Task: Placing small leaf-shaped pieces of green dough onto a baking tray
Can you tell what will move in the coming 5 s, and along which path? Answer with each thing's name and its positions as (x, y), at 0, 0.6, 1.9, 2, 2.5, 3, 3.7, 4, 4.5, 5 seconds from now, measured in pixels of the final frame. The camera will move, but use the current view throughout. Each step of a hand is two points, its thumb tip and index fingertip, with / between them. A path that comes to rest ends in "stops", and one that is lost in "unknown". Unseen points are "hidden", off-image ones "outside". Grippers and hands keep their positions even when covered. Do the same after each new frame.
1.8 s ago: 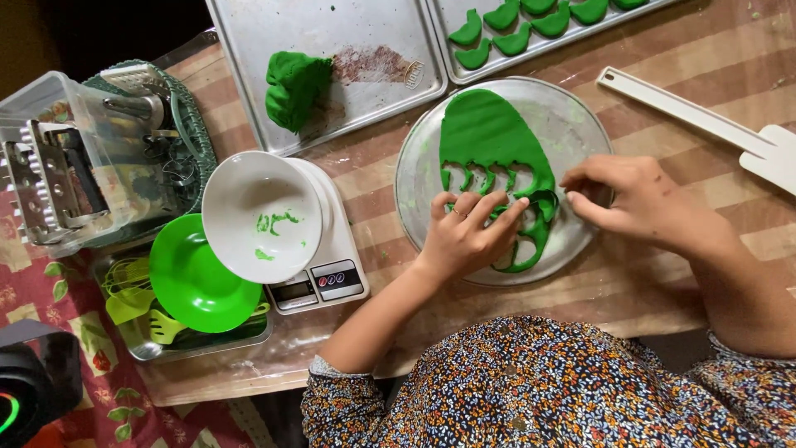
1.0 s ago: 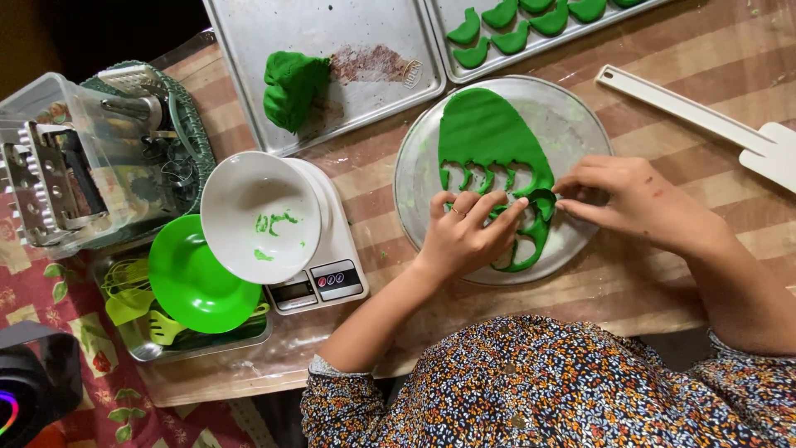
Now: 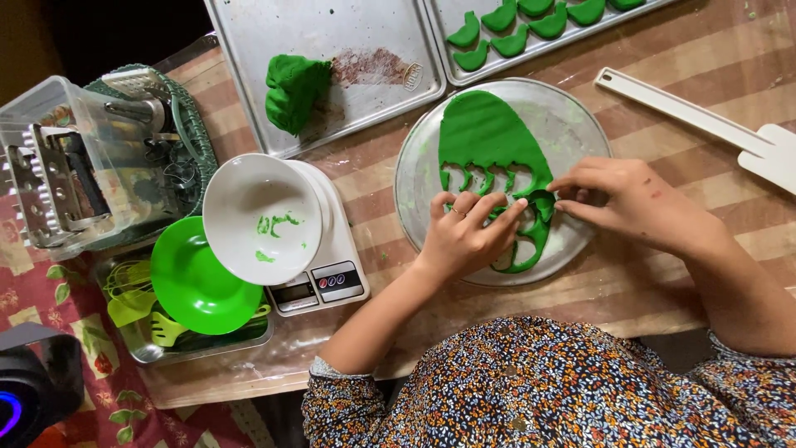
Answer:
left hand: (514, 215)/(525, 202) (514, 210)/(522, 201) (519, 223)/(517, 199) (519, 223)/(522, 206) (537, 241)/(531, 219) (532, 239)/(527, 206) (529, 237)/(527, 207) (528, 239)/(524, 208) (535, 251)/(534, 221) (535, 254)/(528, 198)

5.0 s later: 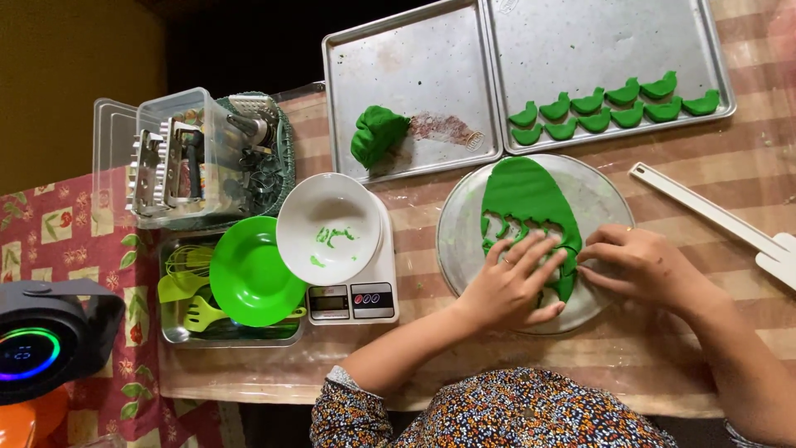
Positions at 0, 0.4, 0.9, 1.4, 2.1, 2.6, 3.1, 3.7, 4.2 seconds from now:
small metal cookie cutter: (567, 261) (562, 261) (562, 263) (560, 265) (563, 264) (561, 263) (562, 261) (565, 267) (547, 279)
left hand: (564, 303)/(563, 252) (564, 299)/(543, 229) (567, 308)/(539, 231) (569, 312)/(540, 233) (570, 308)/(542, 231) (568, 309)/(544, 233) (567, 308)/(544, 233) (566, 307)/(546, 235) (548, 288)/(555, 273)
right hand: (583, 271)/(582, 262) (581, 267)/(583, 263) (580, 274)/(584, 269) (584, 273)/(580, 268) (591, 275)/(583, 268) (586, 269)/(577, 262) (559, 276)/(571, 250) (568, 272)/(575, 259) (556, 293)/(560, 277)

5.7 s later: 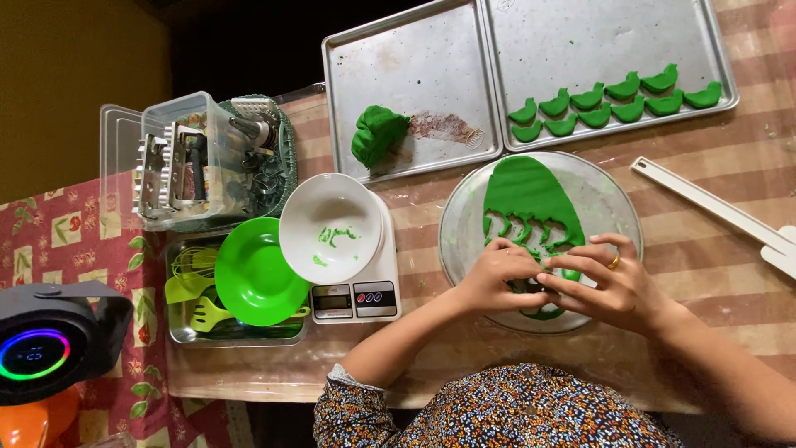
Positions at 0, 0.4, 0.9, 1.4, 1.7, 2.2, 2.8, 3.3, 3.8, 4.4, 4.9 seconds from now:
small metal cookie cutter: (532, 285) (531, 282) (530, 285) (529, 288) (530, 285) (544, 292) (547, 295) (550, 296) (550, 296) (559, 293) (565, 291)
left hand: (551, 291)/(543, 283) (552, 285)/(549, 278) (549, 291)/(551, 279) (549, 294)/(552, 277) (544, 291)/(553, 271) (543, 290)/(550, 276) (545, 286)/(552, 269) stops
right hand: (548, 290)/(542, 277) (548, 290)/(546, 275) (552, 300)/(544, 286) (549, 301)/(542, 286) (554, 293)/(551, 279) (557, 298)/(550, 286) (550, 296)/(554, 280) (555, 298)/(557, 280) (557, 298)/(556, 284) (560, 298)/(560, 284) (564, 296)/(565, 284)

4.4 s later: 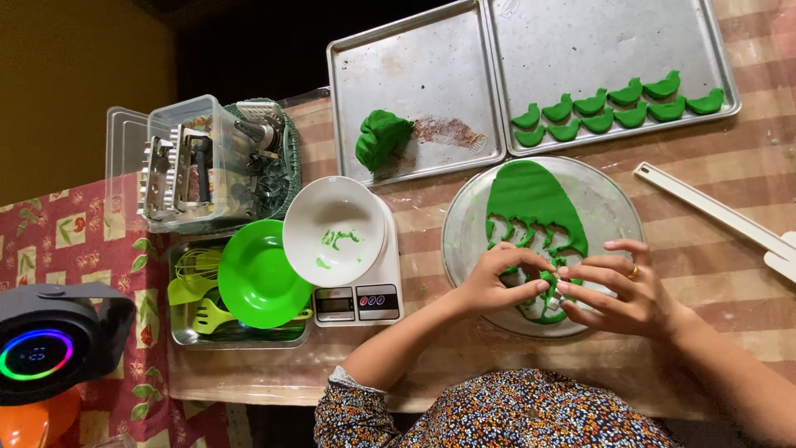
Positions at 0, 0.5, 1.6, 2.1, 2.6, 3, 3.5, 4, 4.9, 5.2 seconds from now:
small metal cookie cutter: (560, 296) (566, 294) hidden (603, 274) hidden hidden hidden hidden hidden hidden
small leaf-shaped green dough piece: (549, 280) (547, 280) (533, 254) (533, 254) (533, 252) (547, 265) (547, 270) stops
left hand: (546, 286)/(551, 270) (547, 285)/(550, 270) (530, 259)/(536, 239) (530, 259)/(536, 239) (530, 263)/(526, 233) (539, 279)/(540, 251) (542, 284)/(543, 255) (542, 285)/(543, 256) stops
right hand: (561, 301)/(561, 287) (565, 300)/(566, 287) (601, 281)/(590, 252) (595, 274)/(587, 250) (578, 267)/(581, 239) (561, 275)/(561, 260) (562, 278)/(555, 265) stops

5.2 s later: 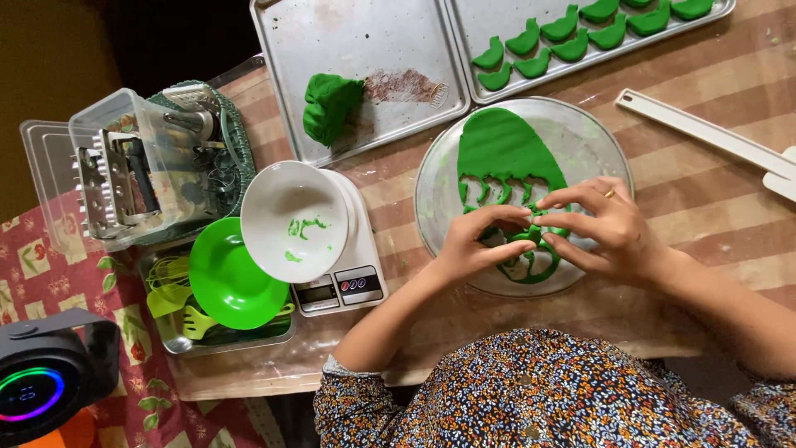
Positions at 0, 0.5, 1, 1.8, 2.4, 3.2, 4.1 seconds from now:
right hand: (549, 234)/(539, 224) (548, 230)/(543, 225) (546, 227)/(550, 225) (547, 237)/(545, 228) (559, 229)/(539, 210) (534, 244)/(532, 217) (534, 250)/(543, 232)

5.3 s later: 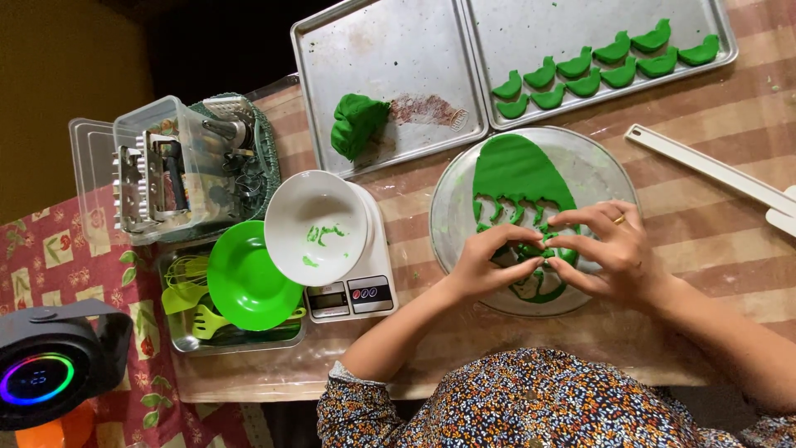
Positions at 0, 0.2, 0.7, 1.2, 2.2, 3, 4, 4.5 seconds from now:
right hand: (550, 258)/(551, 245) (549, 258)/(549, 249) (551, 259)/(550, 246) (550, 257)/(548, 242) (562, 255)/(560, 242) (559, 257)/(559, 225) (559, 261)/(561, 227) (558, 260)/(557, 239)

